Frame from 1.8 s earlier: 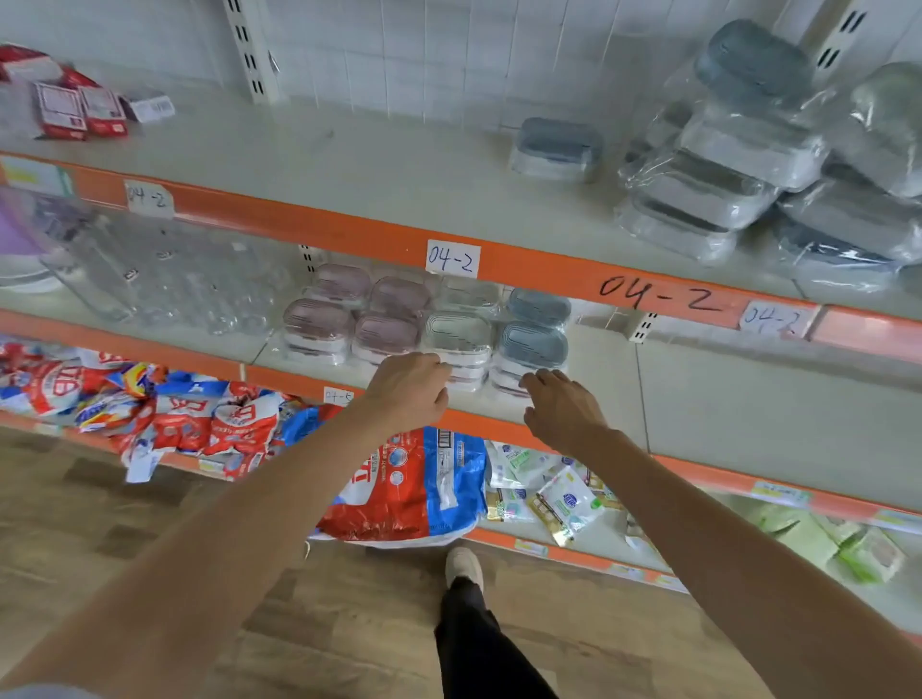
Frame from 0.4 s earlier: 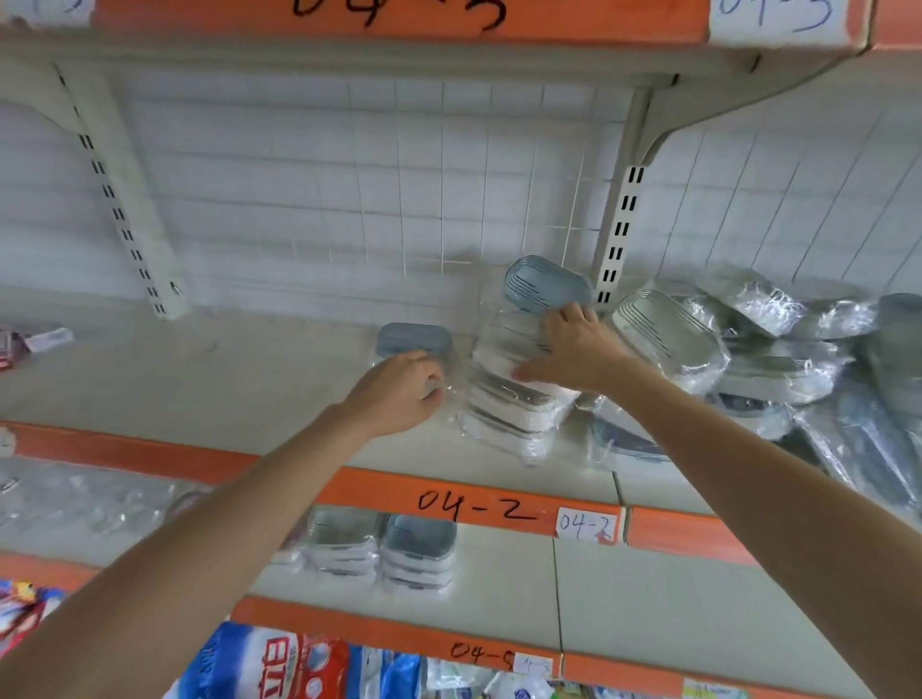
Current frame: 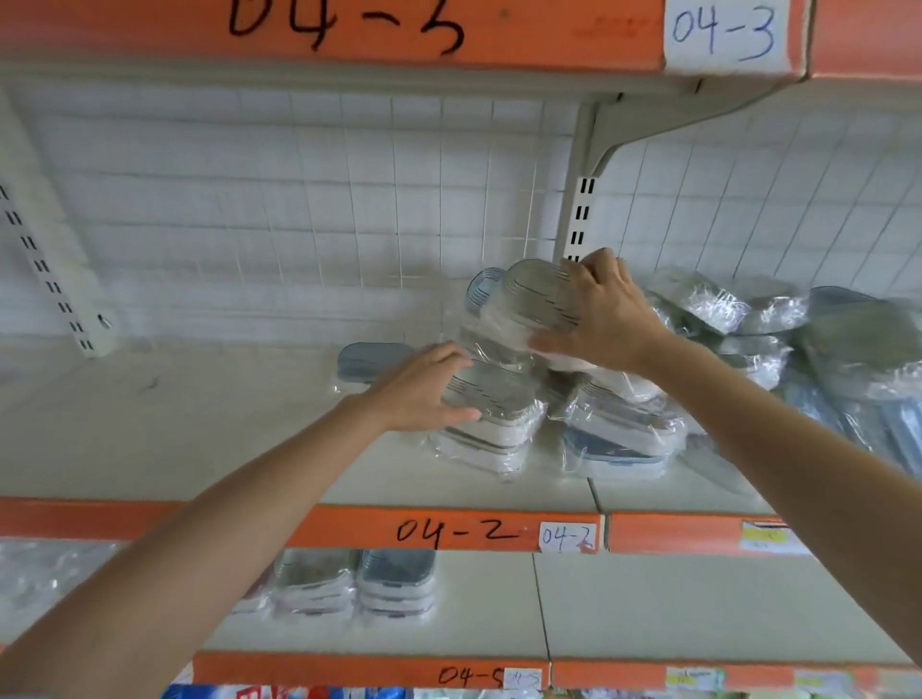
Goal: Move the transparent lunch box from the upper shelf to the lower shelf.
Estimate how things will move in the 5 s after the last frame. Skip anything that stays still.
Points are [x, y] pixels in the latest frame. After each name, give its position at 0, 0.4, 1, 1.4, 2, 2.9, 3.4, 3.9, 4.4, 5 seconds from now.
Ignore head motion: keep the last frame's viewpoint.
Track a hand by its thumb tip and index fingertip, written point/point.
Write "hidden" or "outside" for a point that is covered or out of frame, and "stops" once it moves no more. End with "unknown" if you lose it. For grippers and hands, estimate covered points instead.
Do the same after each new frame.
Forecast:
green-lidded wrapped lunch box: [539, 308] [569, 329] [429, 433] [462, 526] outside [574, 619] [557, 553] [565, 558] stops
green-lidded wrapped lunch box: [493, 405] [491, 406] [313, 432] [325, 468] outside [498, 627] [492, 556] stops
left hand: [479, 411]/[473, 358] [499, 440]/[507, 358] [340, 474]/[308, 396] [359, 509]/[315, 420] outside [502, 685]/[491, 627] [490, 589]/[487, 546] [495, 658]/[489, 653] [506, 622]/[489, 628] [393, 383]/[384, 359]
right hand: [523, 340]/[560, 262] [546, 361]/[587, 284] [418, 485]/[441, 393] [461, 586]/[466, 457] outside [559, 683]/[564, 632] [541, 591]/[546, 553] [560, 656]/[550, 629] [592, 629]/[577, 594] [455, 424]/[468, 388]

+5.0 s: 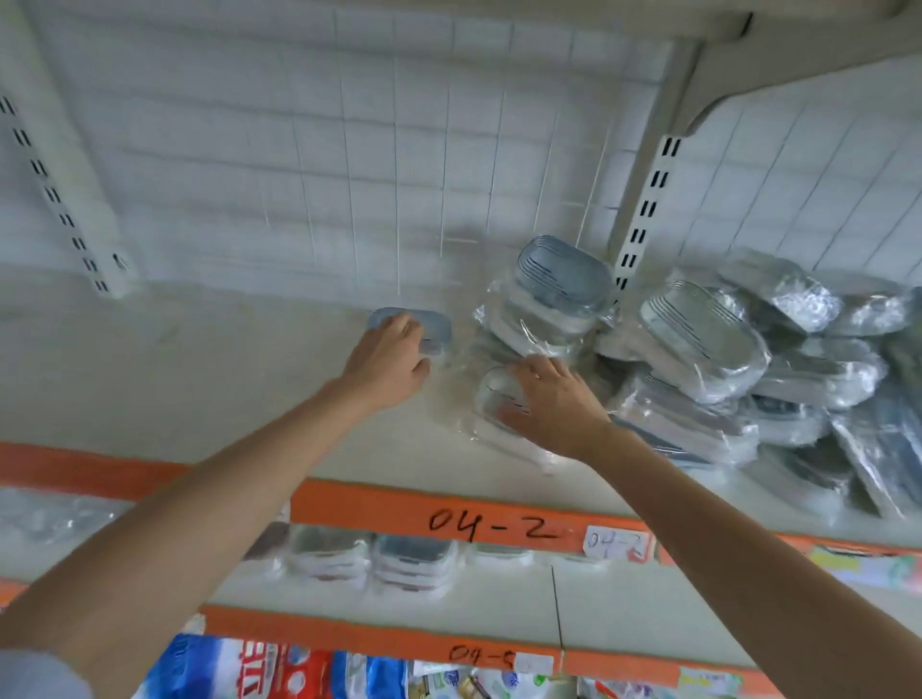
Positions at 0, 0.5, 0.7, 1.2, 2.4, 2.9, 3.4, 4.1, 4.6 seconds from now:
blue-lidded wrapped lunch box: [411, 331] [413, 341] [409, 363] [423, 354] [515, 636] [501, 575] stops
green-lidded wrapped lunch box: [519, 415] [508, 410] [506, 415] [505, 412] [599, 651] [580, 584] stops
left hand: [425, 355]/[417, 328] [420, 370]/[400, 321] [421, 395]/[397, 336] [449, 405]/[404, 326] [524, 673]/[515, 607] [511, 614]/[506, 560] [516, 654]/[504, 646] [546, 504]/[539, 516] [488, 318]/[480, 321]
right hand: [493, 406]/[507, 368] [470, 411]/[490, 375] [479, 428]/[489, 375] [505, 474]/[531, 359] [596, 688]/[590, 622] [573, 612]/[571, 569] [602, 658]/[590, 623] [680, 578]/[653, 524] [575, 317]/[581, 285]

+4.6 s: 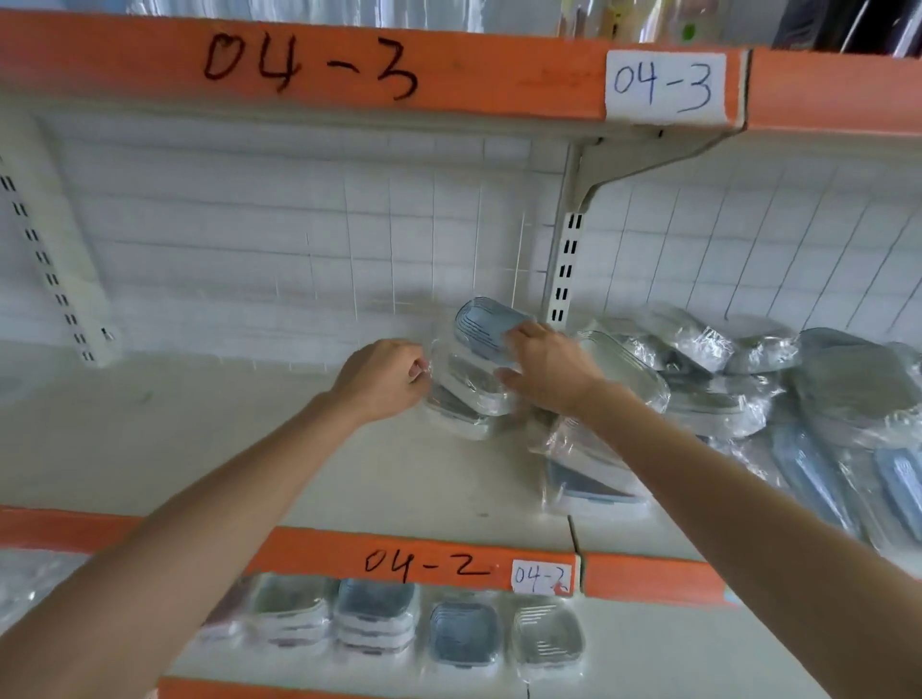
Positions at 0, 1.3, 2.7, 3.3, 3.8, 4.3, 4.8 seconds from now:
blue-lidded wrapped lunch box: [494, 333] [444, 472] outside outside [563, 590] [550, 573] [556, 576]
green-lidded wrapped lunch box: [470, 379] [484, 383] [467, 568] outside [492, 580] [482, 568] [485, 572]
left hand: [421, 371]/[417, 374] [472, 410]/[500, 353] [487, 631]/[434, 506] outside/[500, 678] [489, 602]/[477, 554] [478, 580]/[477, 542] [496, 631]/[498, 615]
right hand: [496, 367]/[504, 339] [431, 497]/[448, 423] outside/[561, 636] outside/[623, 688] [556, 606]/[561, 551] [546, 577]/[540, 552] [538, 623]/[533, 597]

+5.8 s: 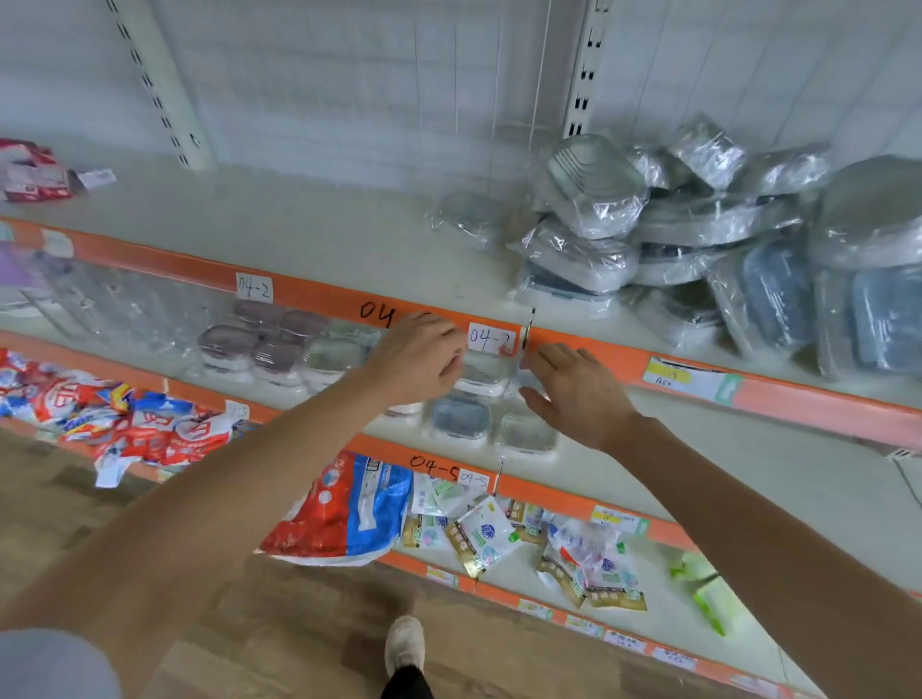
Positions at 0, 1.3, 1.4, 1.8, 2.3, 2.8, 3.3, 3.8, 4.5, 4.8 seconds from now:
green-lidded wrapped lunch box: [471, 219] [470, 232] [465, 237] [445, 232] [449, 400] [472, 430] [475, 406] [471, 399] [464, 402] [464, 402]
green-lidded wrapped lunch box: [594, 186] [579, 173] [580, 174] [539, 224] [530, 419] [540, 453] [530, 416] stops
left hand: [448, 360]/[446, 361] [460, 254]/[488, 204] [466, 262]/[479, 209] [456, 276]/[440, 199] [440, 439]/[449, 361] [465, 458]/[468, 402] [471, 422]/[481, 387] [465, 417]/[477, 389] [439, 447]/[443, 432] [436, 450]/[435, 439]
right hand: [522, 387]/[521, 362] [558, 199]/[589, 153] [555, 197]/[586, 148] [539, 273]/[568, 179] [551, 482]/[558, 399] [537, 482]/[552, 421] [530, 438]/[530, 402] [532, 428]/[530, 401] [503, 461]/[498, 433] [497, 468]/[486, 434]

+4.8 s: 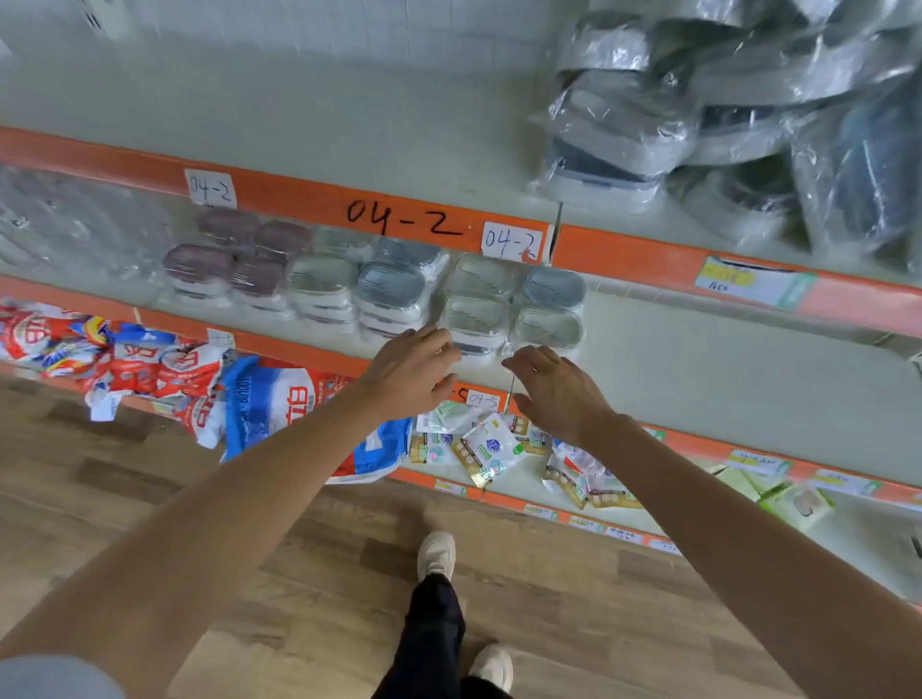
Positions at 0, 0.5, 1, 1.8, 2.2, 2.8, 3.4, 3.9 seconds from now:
pink-lidded wrapped lunch box: [605, 48] [605, 48] [605, 48] [495, 42] [465, 101] [461, 108] [454, 121] [466, 329]
pink-lidded wrapped lunch box: [624, 123] [624, 123] [618, 114] [588, 101] [577, 100] [580, 92] [580, 162] [582, 371]
left hand: [448, 374]/[446, 362] [464, 211]/[465, 195] [543, 55]/[554, 25] [470, 71]/[469, 28] [472, 128]/[476, 88] [444, 147]/[486, 81] [459, 188]/[448, 70] [457, 370]/[462, 274]
right hand: [516, 391]/[503, 354] [558, 249]/[547, 194] [596, 129]/[628, 100] [561, 132]/[602, 70] [558, 130]/[601, 78] [562, 129]/[605, 82] [564, 230]/[596, 105] [566, 407]/[581, 317]

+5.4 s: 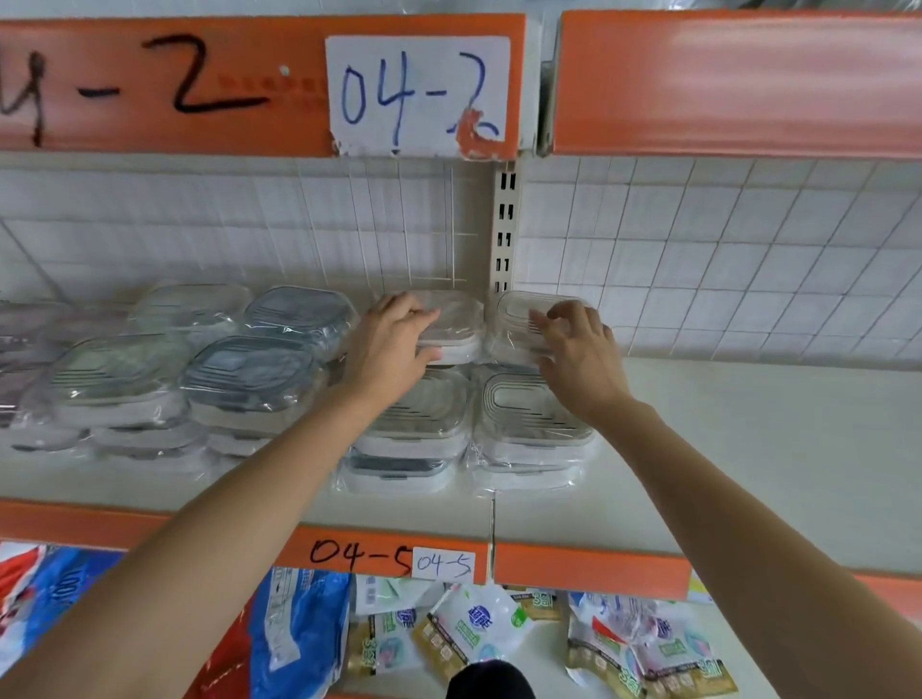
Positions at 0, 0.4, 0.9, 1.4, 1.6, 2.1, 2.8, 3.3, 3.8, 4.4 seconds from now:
pink-lidded wrapped lunch box: [436, 326] [431, 318] [424, 307] stops
pink-lidded wrapped lunch box: [534, 327] [544, 321] [560, 316] stops
blue-lidded wrapped lunch box: outside outside outside outside outside outside [233, 21] [226, 41] outside [300, 535]
pink-lidded wrapped lunch box: outside outside outside outside outside outside outside [462, 18] outside [684, 540]
left hand: [438, 351]/[431, 307] [445, 349]/[428, 306] [428, 546]/[432, 512] [472, 538]/[464, 504] [538, 94]/[542, 110] outside [267, 21]/outside [254, 45]/[214, 3] outside outside/[283, 374]
right hand: [546, 352]/[536, 310] [520, 365]/[540, 317] [534, 521]/[543, 473] [730, 540]/[670, 446] [879, 245]/[797, 151] outside outside [412, 15]/outside outside outside/[657, 356]

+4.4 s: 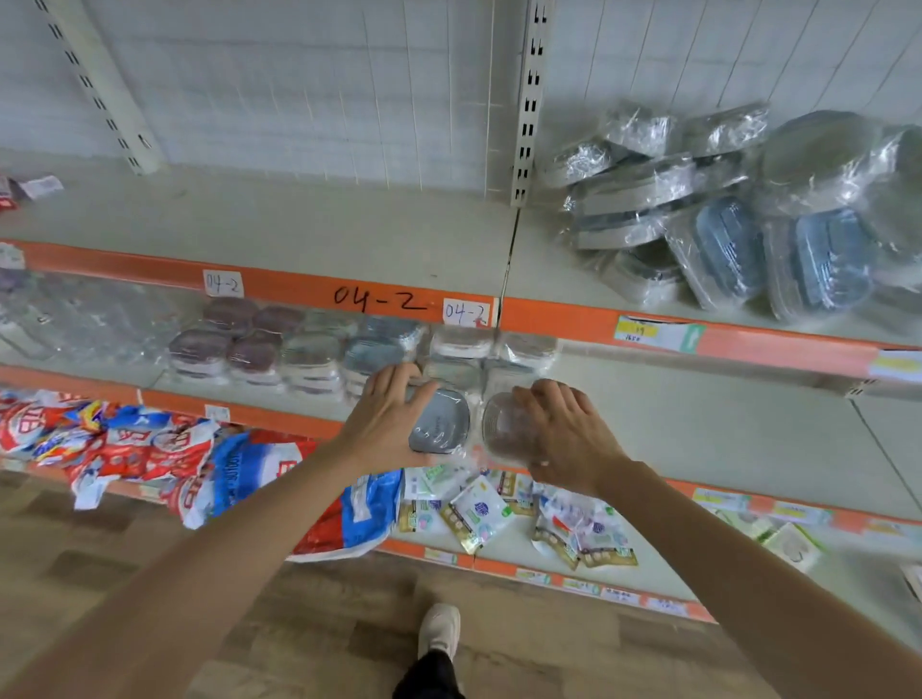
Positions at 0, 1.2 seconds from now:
blue-lidded wrapped lunch box: [432, 419] [450, 369]
pink-lidded wrapped lunch box: [516, 427] [514, 375]
left hand: [434, 457]/[429, 382] [457, 390]/[450, 364]
right hand: [526, 467]/[515, 387] [513, 398]/[519, 369]

